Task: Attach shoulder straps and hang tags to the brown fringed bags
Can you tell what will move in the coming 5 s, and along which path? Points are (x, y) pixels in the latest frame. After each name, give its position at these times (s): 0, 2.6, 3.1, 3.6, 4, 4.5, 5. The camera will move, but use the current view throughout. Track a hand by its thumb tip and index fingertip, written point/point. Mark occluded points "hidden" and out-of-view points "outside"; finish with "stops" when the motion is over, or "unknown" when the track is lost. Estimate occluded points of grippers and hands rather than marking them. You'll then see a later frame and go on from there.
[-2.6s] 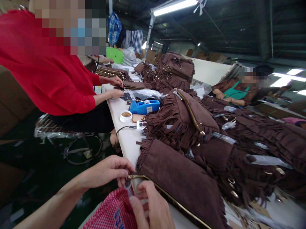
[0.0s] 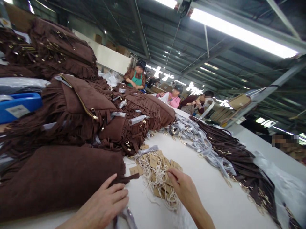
kraft hang tag with string: hidden hidden hidden hidden (153, 159) (168, 157) (166, 154)

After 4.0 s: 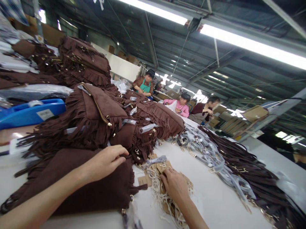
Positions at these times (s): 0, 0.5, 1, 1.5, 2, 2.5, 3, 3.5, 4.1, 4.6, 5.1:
brown fringed bag: (76, 181) (76, 181) (76, 181) (76, 181) (76, 181) (80, 178) (79, 177) (78, 174) (78, 173) (76, 173) (75, 174)
kraft hang tag with string: (163, 169) (180, 170) (180, 167) (160, 195) (146, 193) (144, 188) (141, 187) (137, 189) (135, 188) stops
left hand: (124, 157)/(129, 158) (131, 168)/(137, 169) (163, 189)/(164, 190) (147, 194)/(141, 199) (148, 187)/(146, 195) (133, 198)/(135, 203) (130, 196)/(132, 203) (126, 196)/(128, 204) (123, 198)/(124, 204) (122, 199)/(125, 204) (121, 199)/(122, 207)
right hand: (165, 173)/(165, 177) (182, 164)/(180, 171) (180, 161)/(178, 163) (163, 187)/(160, 186) (149, 191)/(145, 193) (146, 197)/(144, 204) (140, 196)/(138, 205) (135, 200)/(134, 209) (132, 202)/(129, 210) (130, 203)/(128, 211) (129, 203)/(126, 211)

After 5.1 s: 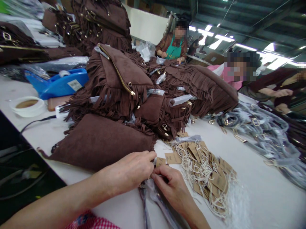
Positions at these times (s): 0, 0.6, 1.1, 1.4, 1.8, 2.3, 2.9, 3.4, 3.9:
brown fringed bag: (101, 141) (99, 143) (99, 143) (99, 143) (102, 146) (100, 145) (99, 148) (99, 148) (97, 147)
kraft hang tag with string: (160, 163) (162, 161) (161, 161) (160, 161) (160, 161) (159, 167) (161, 173) (161, 172) (163, 171)
left hand: (146, 170)/(148, 176) (149, 161)/(151, 167) (150, 158)/(153, 163) (150, 165)/(151, 172) (152, 169)/(150, 174) (152, 167)/(151, 169) (160, 166)/(155, 165) (161, 161)/(154, 162) (158, 173)/(161, 172)
right hand: (154, 175)/(152, 180) (157, 174)/(151, 171) (152, 166)/(152, 172) (154, 166)/(154, 170) (156, 167)/(154, 170) (154, 169)/(151, 164) (165, 174)/(158, 165) (167, 180)/(159, 169) (167, 170)/(164, 167)

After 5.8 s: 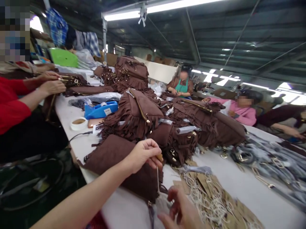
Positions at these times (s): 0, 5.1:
kraft hang tag with string: (158, 156) (135, 112)
left hand: (164, 151)/(157, 151) (126, 145)/(125, 152)

